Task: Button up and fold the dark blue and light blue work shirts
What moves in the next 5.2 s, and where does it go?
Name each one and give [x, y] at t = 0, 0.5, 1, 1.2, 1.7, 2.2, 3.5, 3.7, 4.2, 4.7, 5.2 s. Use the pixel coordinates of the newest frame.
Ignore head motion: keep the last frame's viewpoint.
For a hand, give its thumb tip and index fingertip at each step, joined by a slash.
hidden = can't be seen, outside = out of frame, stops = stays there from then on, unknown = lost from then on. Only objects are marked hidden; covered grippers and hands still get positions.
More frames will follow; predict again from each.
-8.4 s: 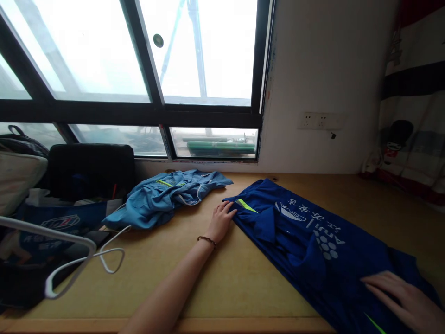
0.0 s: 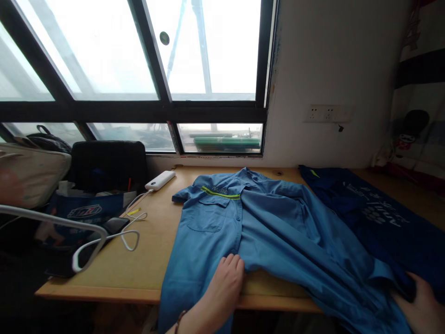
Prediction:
light blue work shirt with neon stripe: [250, 234] [248, 239] [246, 245] [245, 242] [257, 239] [250, 228] [247, 228] [247, 229] [247, 228] stops
left hand: [240, 273]/[243, 277] [214, 294]/[219, 291] [240, 227]/[240, 210] [241, 223]/[240, 209] [253, 225]/[247, 212] [249, 201]/[249, 195] [235, 198]/[238, 195] [236, 199]/[238, 196] [240, 196]/[239, 194] stops

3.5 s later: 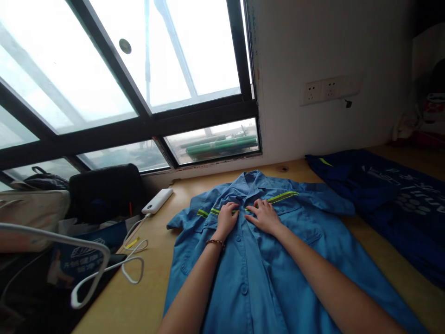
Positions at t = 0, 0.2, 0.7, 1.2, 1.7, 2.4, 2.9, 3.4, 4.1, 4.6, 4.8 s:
left hand: [237, 210]/[240, 206] [238, 211]/[240, 207] [241, 209]/[240, 206] [243, 206]/[243, 203] [243, 209]/[243, 207] [243, 207]/[242, 205] [247, 208]/[246, 207] [244, 206]/[239, 205] [243, 208]/[236, 203] [244, 212]/[244, 204] [246, 212]/[246, 204]
right hand: [246, 215]/[247, 208] [242, 216]/[248, 209] [247, 216]/[250, 211] [252, 204]/[251, 203] [250, 205]/[250, 209] [248, 204]/[244, 204] [249, 206]/[247, 208] [246, 209]/[247, 208] [246, 208]/[242, 203] [248, 210]/[248, 209] [249, 210]/[248, 209]

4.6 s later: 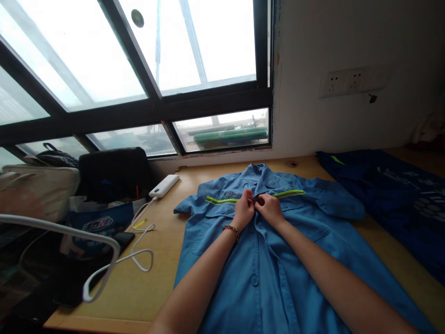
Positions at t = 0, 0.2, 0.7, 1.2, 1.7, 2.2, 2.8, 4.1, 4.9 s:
light blue work shirt with neon stripe: [264, 238] [264, 239] [264, 237] [263, 237] [263, 238] [264, 237] [265, 239] [266, 239] [261, 227]
left hand: [253, 203]/[253, 195] [255, 203]/[255, 195] [252, 195]/[250, 192] [252, 189]/[251, 185] [255, 216]/[256, 213] [255, 218]/[252, 216] [258, 214]/[254, 210] [257, 215]/[249, 208] [256, 192]/[253, 188]
right hand: [257, 201]/[256, 200] [258, 202]/[256, 200] [263, 196]/[260, 199] [261, 219]/[262, 216] [264, 216]/[261, 216] [263, 217]/[264, 217] [263, 205]/[265, 202] [257, 216]/[256, 212] [263, 204]/[260, 200]

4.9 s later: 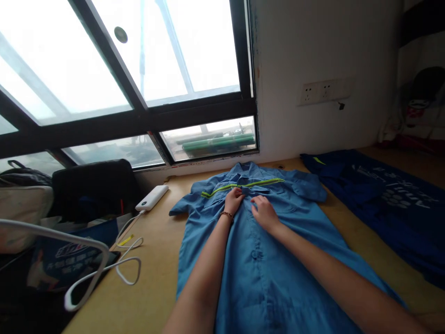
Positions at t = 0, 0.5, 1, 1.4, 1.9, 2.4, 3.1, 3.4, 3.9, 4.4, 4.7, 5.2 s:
light blue work shirt with neon stripe: [253, 230] [255, 228] [258, 230] [258, 231] [258, 231] [258, 231] [257, 232] [257, 233] [257, 233] [256, 232] [258, 232] [263, 232]
left hand: [246, 196]/[244, 193] [249, 204]/[246, 196] [252, 222]/[252, 214] [252, 223]/[252, 220] [256, 220]/[250, 219] [252, 214]/[249, 216] [252, 217]/[242, 216] [252, 218]/[243, 215] [258, 221]/[249, 213] [251, 213]/[248, 206] [251, 203]/[249, 197] [262, 234]/[260, 227]
right hand: [254, 207]/[251, 204] [254, 221]/[255, 217] [258, 222]/[260, 219] [256, 214]/[259, 215] [254, 213]/[255, 218] [252, 218]/[253, 218] [251, 222]/[255, 218] [252, 214]/[255, 217] [253, 211]/[259, 217] [251, 230]/[257, 228] [263, 237]/[264, 235] [264, 226]/[265, 231]

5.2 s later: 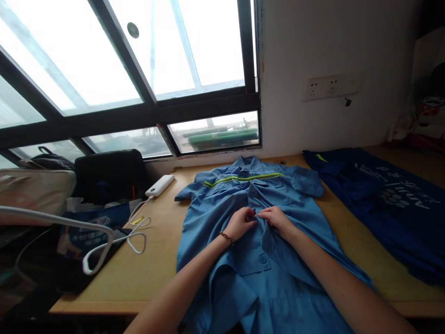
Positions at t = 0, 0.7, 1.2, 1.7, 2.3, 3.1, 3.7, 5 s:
light blue work shirt with neon stripe: [256, 220] [251, 218] [250, 218] [251, 218] [251, 218] [249, 220] [250, 227] [248, 227]
left hand: [255, 221]/[254, 215] [252, 220]/[249, 219] [248, 223]/[250, 213] [253, 216]/[248, 216] [251, 217]/[244, 215] [253, 220]/[250, 214] [260, 250]/[261, 213] [275, 256]/[274, 251]
right hand: [258, 215]/[258, 219] [252, 215]/[249, 220] [251, 217]/[252, 218] [254, 220]/[254, 220] [250, 220]/[252, 217] [253, 221]/[258, 230] [265, 261]/[263, 254] [267, 247]/[264, 251]

